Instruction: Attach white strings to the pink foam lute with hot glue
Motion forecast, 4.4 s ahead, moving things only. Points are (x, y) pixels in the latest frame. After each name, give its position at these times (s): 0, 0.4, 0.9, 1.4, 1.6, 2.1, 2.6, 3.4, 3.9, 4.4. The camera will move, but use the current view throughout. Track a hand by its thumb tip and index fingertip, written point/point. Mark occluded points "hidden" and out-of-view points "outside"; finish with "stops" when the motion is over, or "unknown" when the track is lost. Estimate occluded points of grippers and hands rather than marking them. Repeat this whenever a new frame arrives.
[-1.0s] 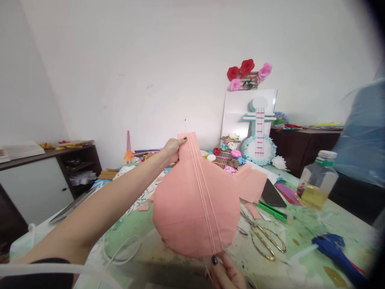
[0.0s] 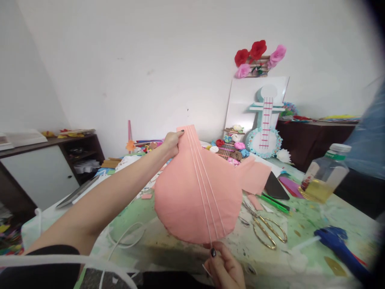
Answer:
pink foam lute: (197, 195) (199, 198) (204, 216) stops
white string: hidden (204, 202) (207, 216) (209, 220) (210, 221) (209, 225) (208, 227) (201, 217) stops
left hand: (186, 132)/(188, 133) (187, 140)/(190, 139) (199, 168)/(199, 170) (193, 177)/(192, 180) (183, 201)/(181, 214) (208, 269)/(204, 288) (218, 269)/(221, 279) (209, 250)/(211, 261) (211, 253)/(214, 255) (210, 255)/(213, 256)

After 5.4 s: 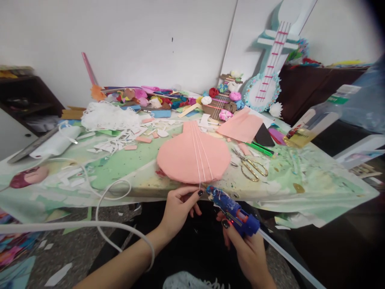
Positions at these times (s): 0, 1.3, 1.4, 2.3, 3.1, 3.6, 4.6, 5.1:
blue hot glue gun: (233, 212) (230, 212) (230, 213) (229, 211) (230, 217) (242, 218) (245, 220) (247, 221)
right hand: (223, 221)/(220, 219) (221, 221)/(221, 227) (220, 221)/(221, 229) (221, 218)/(221, 227) (222, 222)/(224, 233) (230, 225)/(228, 226) (232, 226)/(231, 224) (232, 228)/(230, 223)

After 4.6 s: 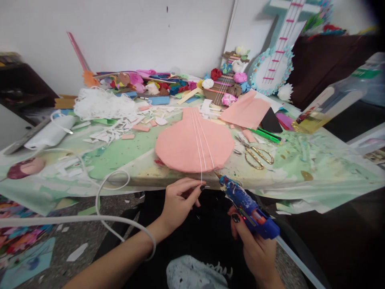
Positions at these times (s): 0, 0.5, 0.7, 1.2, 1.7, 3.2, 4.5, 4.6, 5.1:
pink foam lute: (194, 143) (194, 143) (194, 143) (194, 143) (194, 143) (186, 131) (191, 134) stops
blue hot glue gun: (248, 209) (250, 210) (247, 210) (247, 211) (248, 210) hidden (220, 185) stops
white string: (199, 149) (198, 149) (198, 149) (198, 149) (198, 148) (194, 136) (196, 141) stops
left hand: (202, 187)/(206, 186) (203, 179)/(205, 177) (203, 177)/(204, 175) (202, 175)/(204, 179) (204, 181)/(201, 178) (194, 164)/(198, 162) (192, 175)/(197, 173) (192, 175)/(197, 173) (190, 172)/(195, 171)

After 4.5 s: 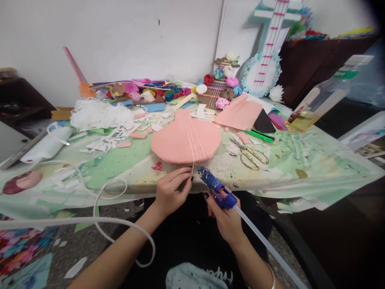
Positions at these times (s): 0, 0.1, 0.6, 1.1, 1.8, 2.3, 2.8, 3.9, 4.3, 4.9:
blue hot glue gun: (217, 188) (216, 188) (215, 188) (215, 188) (216, 188) (215, 188) (215, 188) (237, 195) (285, 195) (317, 167)
left hand: (189, 179)/(194, 177) (188, 179)/(193, 177) (186, 177)/(191, 176) (185, 175)/(191, 175) (185, 175)/(190, 175) (185, 175)/(189, 175) (185, 175)/(189, 175) (193, 172)/(196, 172) (192, 166)/(193, 168) (192, 165)/(190, 167)
right hand: (206, 193)/(210, 202) (206, 193)/(210, 202) (206, 192)/(210, 201) (206, 192)/(211, 200) (206, 192)/(210, 200) (206, 192)/(209, 200) (205, 193)/(209, 200) (219, 197)/(220, 197) (259, 189)/(253, 190) (294, 171)/(307, 181)

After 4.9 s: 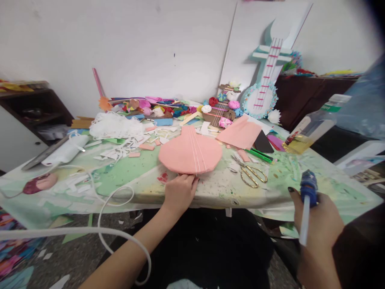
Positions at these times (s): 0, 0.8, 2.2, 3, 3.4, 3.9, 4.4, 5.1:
pink foam lute: (190, 153) (191, 151) (206, 109) (200, 159) (191, 181) (199, 184) (202, 182) (202, 180)
blue hot glue gun: (309, 189) hidden (329, 183) (329, 183) (329, 183) (329, 183) (292, 183) (323, 179)
white string: (194, 158) (195, 160) (202, 123) (221, 95) (205, 147) (209, 147) (210, 156) (210, 156)
left hand: (195, 179)/(193, 181) (185, 171)/(193, 159) (191, 121)/(202, 112) (202, 78)/(208, 90) (199, 146)/(201, 145) (206, 148)/(213, 148) (199, 136)/(200, 135) (205, 129)/(204, 129)

